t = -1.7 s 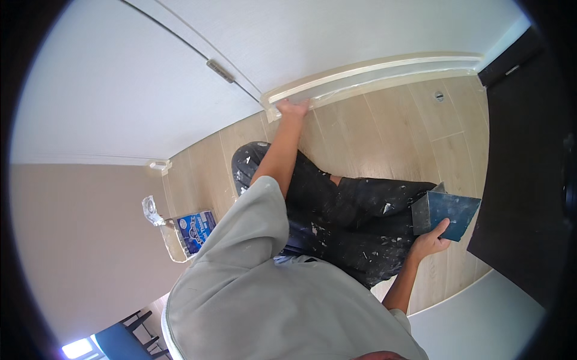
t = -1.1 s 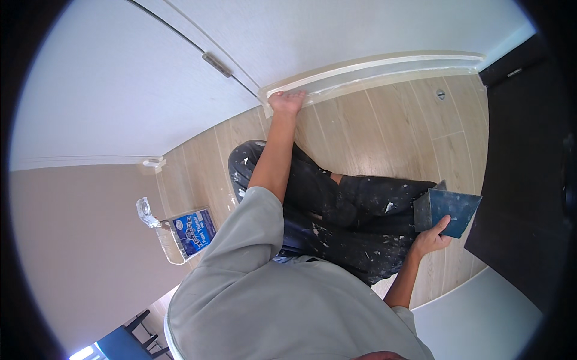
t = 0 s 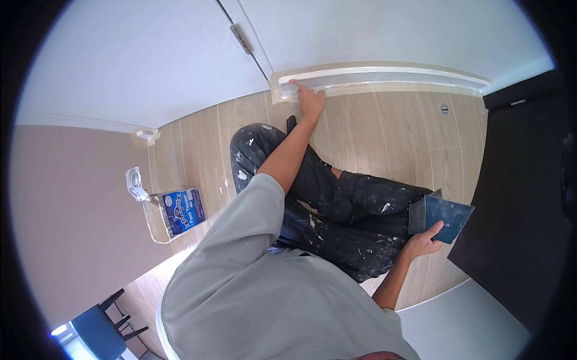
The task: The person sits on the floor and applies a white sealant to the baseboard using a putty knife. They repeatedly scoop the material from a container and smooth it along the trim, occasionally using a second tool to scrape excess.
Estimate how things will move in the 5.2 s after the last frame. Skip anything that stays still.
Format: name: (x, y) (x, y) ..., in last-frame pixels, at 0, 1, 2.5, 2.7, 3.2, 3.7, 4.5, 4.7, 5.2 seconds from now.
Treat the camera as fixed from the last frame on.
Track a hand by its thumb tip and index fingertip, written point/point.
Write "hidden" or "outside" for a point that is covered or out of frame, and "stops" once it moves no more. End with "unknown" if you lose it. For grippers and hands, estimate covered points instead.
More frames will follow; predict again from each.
blue metal scraper blade: (447, 218) (449, 218) (439, 219) (436, 219) (437, 214) (424, 181) (441, 214) stops
grey metal scraper blade: (417, 215) (418, 216) (415, 213) (413, 211) (418, 208) (393, 196) (413, 210) stops
left hand: (320, 93)/(288, 81) (315, 91)/(280, 85) (351, 78)/(357, 80) (349, 69)/(360, 74) (337, 107)/(333, 110) (275, 188)/(272, 170) (376, 101)/(388, 80) (373, 99)/(385, 79) (364, 99)/(375, 79)
right hand: (442, 222)/(439, 220) (442, 222)/(441, 221) (434, 223)/(432, 221) (431, 224)/(430, 222) (431, 222)/(431, 217) (420, 194)/(417, 188) (438, 219)/(438, 216) stops

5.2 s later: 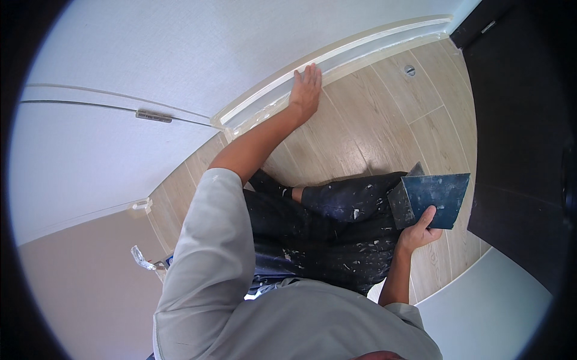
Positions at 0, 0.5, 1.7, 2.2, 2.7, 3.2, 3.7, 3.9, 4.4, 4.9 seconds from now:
blue metal scraper blade: (436, 199) (437, 200) (393, 174) (209, 200) (169, 242) (144, 288) (146, 275) (155, 265) (184, 284) (156, 299)
grey metal scraper blade: (400, 204) (400, 204) (351, 187) (190, 240) (173, 266) (160, 307) (160, 284) (168, 278) (186, 290) (175, 308)
wooden stir stick: (160, 265) (160, 265) (160, 265) (160, 265) (160, 265) (160, 265) (160, 265) (160, 265) (177, 280) (189, 296)
cut-open blue paint thinner can: (167, 265) (167, 265) (167, 265) (167, 265) (167, 265) (167, 265) (167, 265) (167, 265) (190, 281) (191, 269)
left hand: (317, 96)/(318, 70) (310, 103)/(310, 74) (305, 177)/(313, 164) (186, 250)/(189, 234) (172, 280)/(171, 264) (163, 318)/(158, 310) (163, 293)/(162, 288) (171, 285)/(171, 280) (185, 295)/(180, 283) (175, 316)/(173, 309)
right hand: (431, 208)/(434, 200) (431, 208)/(435, 200) (398, 191)/(399, 174) (217, 218)/(222, 197) (236, 164)/(233, 147) (255, 104)/(255, 100) (162, 263)/(150, 252) (170, 271)/(154, 261) (179, 288)/(172, 282) (193, 298)/(192, 289)

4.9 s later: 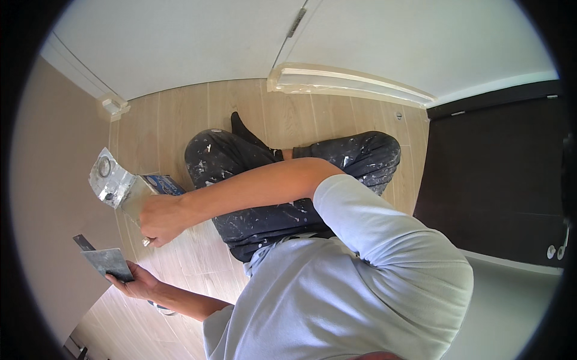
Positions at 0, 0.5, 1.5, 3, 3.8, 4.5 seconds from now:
blue metal scraper blade: (84, 243) (94, 242) (100, 255) (122, 271) (126, 266) (128, 266)
grey metal scraper blade: (109, 264) (119, 252) (123, 262) (103, 256) (109, 249) (114, 250)
wooden stir stick: (147, 241) (132, 206) (144, 208) (158, 237) (135, 213) (140, 198)
left hand: (107, 277)/(104, 266) (117, 268)/(114, 261) (124, 275)/(122, 271) (119, 292)/(115, 279) (117, 287)/(115, 272) (120, 290)/(119, 272)
right hand: (156, 243)/(157, 229) (130, 204)/(137, 195) (139, 214)/(143, 203) (160, 244)/(135, 223) (131, 220)/(143, 211) (137, 206)/(146, 199)

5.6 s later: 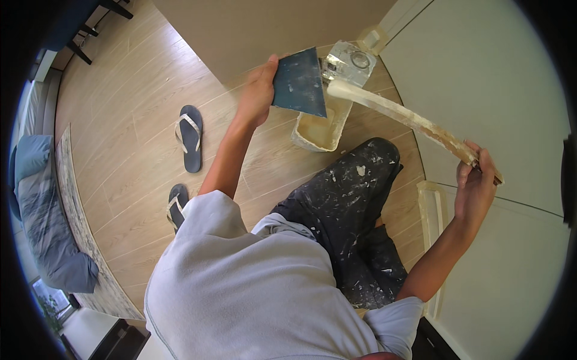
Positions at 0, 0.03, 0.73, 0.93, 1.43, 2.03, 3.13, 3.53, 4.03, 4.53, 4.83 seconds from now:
blue metal scraper blade: (299, 84) (301, 84) (307, 87) (307, 87) (312, 90) (295, 84) (381, 92) (416, 131) (446, 201) (439, 213) (441, 210)
grey metal scraper blade: (323, 74) (325, 74) (333, 74) (332, 73) (324, 68) (314, 64) (432, 102) (432, 224) (413, 270) (415, 290) (421, 277)
wooden stir stick: (413, 120) (412, 120) (368, 138) (364, 148) (374, 146) (400, 159) (394, 129) stops
left hand: (272, 58)/(290, 60) (277, 57)/(294, 60) (283, 60)/(301, 70) (287, 64)/(300, 70) (286, 65)/(305, 74) (266, 64)/(284, 66) (366, 47)/(381, 65) (417, 98)/(423, 111) (455, 179)/(452, 185) (449, 191)/(445, 200) (449, 188)/(445, 195)
right hand: (485, 150)/(467, 142) (485, 152)/(466, 144) (405, 213)/(409, 196) (397, 221)/(390, 209) (402, 229)/(401, 219) (426, 235)/(438, 215) (458, 119)/(442, 111) (431, 235)/(433, 226) (409, 278)/(415, 271) (412, 304)/(413, 276) (417, 280)/(416, 271)

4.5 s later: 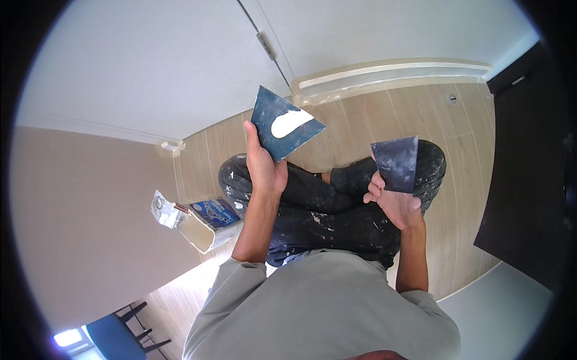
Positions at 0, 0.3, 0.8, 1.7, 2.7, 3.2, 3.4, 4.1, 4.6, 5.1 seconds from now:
blue metal scraper blade: (282, 123) (272, 129) (263, 124) (338, 151) (310, 144) (289, 136) (280, 144) (304, 162) (249, 135) (223, 137)
grey metal scraper blade: (396, 164) (382, 148) (324, 137) (352, 184) (400, 111) (377, 131) (362, 137) (344, 155) (360, 94) (374, 85)
left hand: (244, 123)/(268, 112) (230, 136)/(256, 121) (242, 146)/(262, 126) (315, 132)/(343, 137) (276, 132)/(303, 125) (257, 147)/(274, 129) (257, 162)/(269, 137) (307, 165)/(302, 156) (225, 136)/(241, 125) (207, 136)/(218, 131)
right hand: (410, 181)/(377, 159) (378, 161)/(373, 151) (339, 133)/(331, 135) (362, 200)/(345, 190) (401, 126)/(397, 98) (398, 127)/(383, 129) (386, 134)/(368, 136) (360, 139)/(347, 148) (361, 97)/(357, 94) (370, 94)/(376, 86)

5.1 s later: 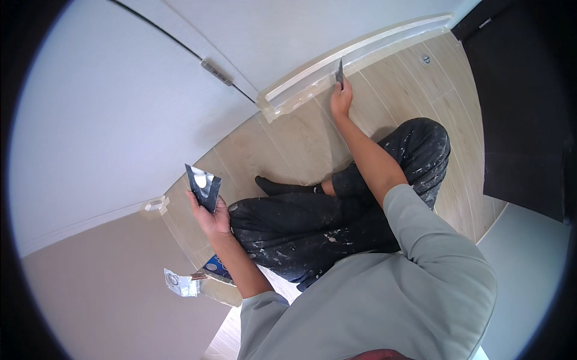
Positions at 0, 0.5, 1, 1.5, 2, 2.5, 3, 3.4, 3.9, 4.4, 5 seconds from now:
blue metal scraper blade: (204, 187) (201, 186) (202, 185) (204, 185) (207, 183) (255, 178) (277, 189) (262, 225) (229, 185) (198, 214) (197, 213)
grey metal scraper blade: (340, 73) (341, 71) (335, 71) (301, 91) (271, 111) (286, 169) (323, 125) (306, 196) (316, 111) (346, 71) (340, 68)
left hand: (187, 192)/(196, 183) (188, 191)/(196, 183) (189, 190)/(198, 182) (189, 188)/(197, 180) (189, 189)/(198, 180) (222, 174)/(244, 164) (230, 191)/(258, 170) (272, 256)/(253, 200) (211, 204)/(216, 186) (187, 213)/(189, 199) (188, 212)/(190, 199)
right hand: (339, 84)/(342, 73) (341, 79)/(344, 68) (329, 79)/(337, 68) (297, 101)/(305, 85) (267, 121)/(276, 104) (296, 174)/(277, 160) (335, 133)/(314, 116) (328, 182)/(304, 189) (329, 109)/(313, 106) (343, 80)/(347, 73) (334, 77)/(342, 65)

